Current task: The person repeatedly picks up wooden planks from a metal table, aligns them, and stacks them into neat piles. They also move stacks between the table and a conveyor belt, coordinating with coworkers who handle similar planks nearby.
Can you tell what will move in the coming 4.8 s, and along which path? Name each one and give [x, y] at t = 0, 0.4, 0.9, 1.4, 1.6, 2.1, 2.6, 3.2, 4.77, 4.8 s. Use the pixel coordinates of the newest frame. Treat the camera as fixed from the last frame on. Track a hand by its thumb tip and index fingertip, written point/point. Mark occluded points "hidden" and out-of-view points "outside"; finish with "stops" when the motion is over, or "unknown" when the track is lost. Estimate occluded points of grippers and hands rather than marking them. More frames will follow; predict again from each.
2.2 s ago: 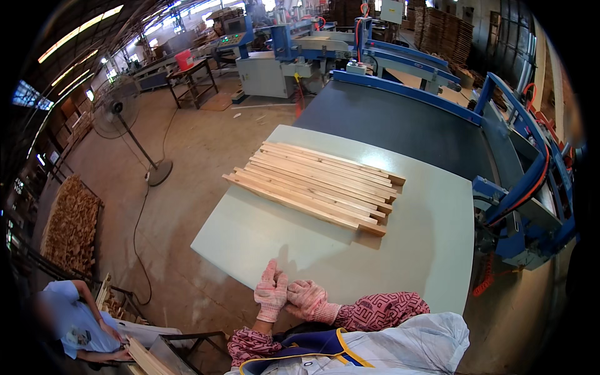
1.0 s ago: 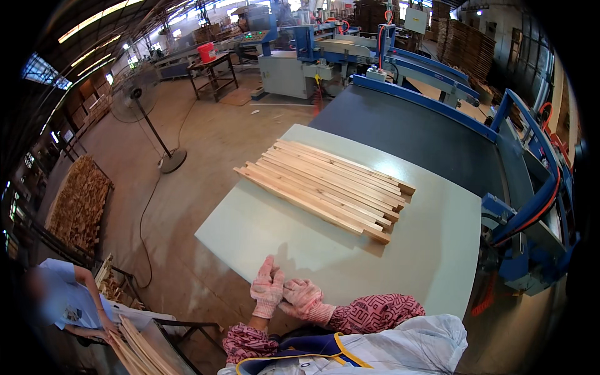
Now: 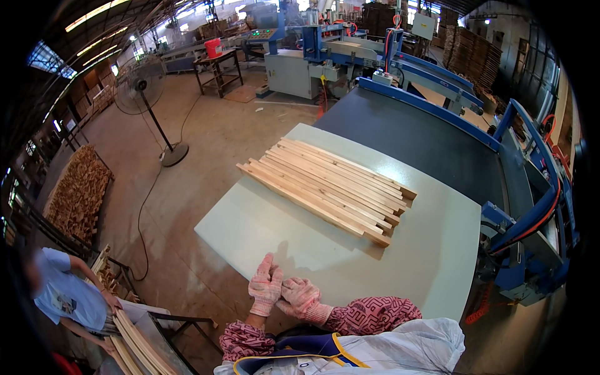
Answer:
bundle of pale wooden planks: hidden [138, 367] [138, 367] [138, 367] [138, 367] [138, 367] [138, 367] outside outside outside
left hand: [278, 271]/[269, 256] [278, 271]/[268, 256] [277, 271]/[267, 256] [268, 286]/[259, 275] [258, 327]/[251, 322] outside/[231, 374] outside outside outside outside
right hand: [279, 304]/[280, 291] [278, 303]/[278, 290] [278, 304]/[279, 289] [280, 293]/[274, 287] [268, 300]/[261, 290] [225, 362]/[217, 355] [207, 362]/[203, 356] [179, 332]/[180, 328] [216, 372]/[217, 367] [216, 370]/[216, 365]

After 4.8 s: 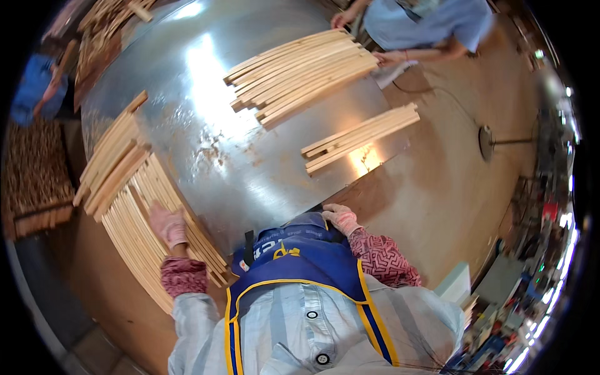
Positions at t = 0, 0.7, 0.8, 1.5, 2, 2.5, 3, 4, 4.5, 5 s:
small bundle of wooden planks: [361, 137] [382, 127] [380, 133] [365, 188] [462, 256] [446, 329] hidden hidden hidden hidden
single wooden plank: hidden hidden hidden hidden hidden hidden [448, 318] [304, 175] [356, 156] [429, 206]
left hand: [181, 210]/[160, 203] [334, 165]/[335, 133] [337, 174]/[335, 142] [341, 230]/[338, 191] [403, 286]/[426, 244] [403, 344]/[417, 323] [414, 336]/[426, 323] [270, 244]/[265, 214] [309, 226]/[300, 194] [342, 173]/[339, 144]
right hand: [324, 214]/[325, 208] [357, 210]/[357, 205] [354, 196]/[351, 192] [347, 208]/[344, 202] [416, 267]/[438, 253] [416, 344]/[427, 343] [430, 342]/[437, 336] [308, 239]/[325, 221] [330, 183]/[339, 169] [426, 194]/[427, 193]

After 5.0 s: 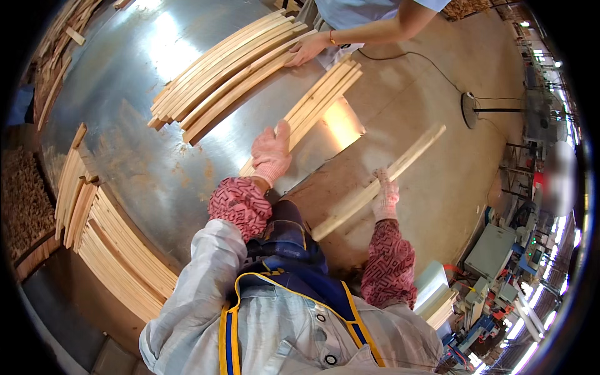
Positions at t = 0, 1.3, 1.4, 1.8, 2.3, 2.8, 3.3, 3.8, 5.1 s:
single wooden plank: [382, 181] [323, 165] [320, 171] [326, 180] [332, 189] [373, 183] [355, 186] [359, 184] [362, 181]
small bundle of wooden planks: [302, 114] [129, 236] [125, 239] [126, 241] hidden hidden hidden hidden hidden
single wooden plank: hidden hidden hidden hidden hidden [302, 124] [306, 122] [236, 165] [146, 202]
left hand: [285, 156]/[278, 128] [150, 248]/[131, 258] [143, 250]/[126, 260] [146, 251]/[127, 259] [155, 227]/[130, 226] [219, 180]/[204, 163] [279, 164]/[269, 153] [215, 223]/[214, 219] [173, 234]/[183, 231]
right hand: [379, 169]/[381, 167] [321, 189]/[325, 191] [316, 193]/[320, 197] [317, 199]/[319, 197] [324, 200]/[329, 187] [378, 170]/[380, 171] [340, 188]/[343, 185] [352, 176]/[349, 176] [357, 174]/[352, 174]

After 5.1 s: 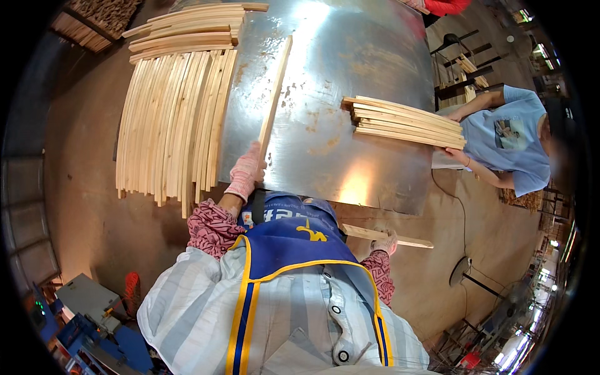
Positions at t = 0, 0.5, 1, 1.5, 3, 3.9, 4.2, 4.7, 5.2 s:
single wooden plank: [387, 238] [390, 231] [386, 226] [379, 236] [379, 223] [377, 230] [383, 224] [383, 218] [417, 227]
single wooden plank: [273, 108] [248, 113] [216, 110] [216, 110] hidden hidden hidden hidden hidden
single wooden plank: hidden hidden hidden hidden [325, 109] [220, 90] hidden hidden hidden
flat stack of wooden planks: [406, 122] [406, 122] [406, 122] [406, 122] [406, 122] [406, 122] [409, 119] [408, 143] [431, 193]
left hand: [259, 148]/[264, 155] [241, 163]/[233, 158] [190, 174]/[172, 153] [278, 141]/[271, 114] [287, 136]/[285, 129] [277, 122]/[271, 92] [366, 139]/[376, 106] [368, 146]/[382, 124] [409, 183]/[412, 177]
right hand: [388, 231]/[385, 229] [381, 222]/[384, 223] [387, 219]/[385, 218] [382, 228]/[379, 228] [382, 215]/[378, 216] [378, 221]/[376, 222] [382, 216]/[380, 218] [381, 211]/[379, 212] [415, 219]/[413, 220]

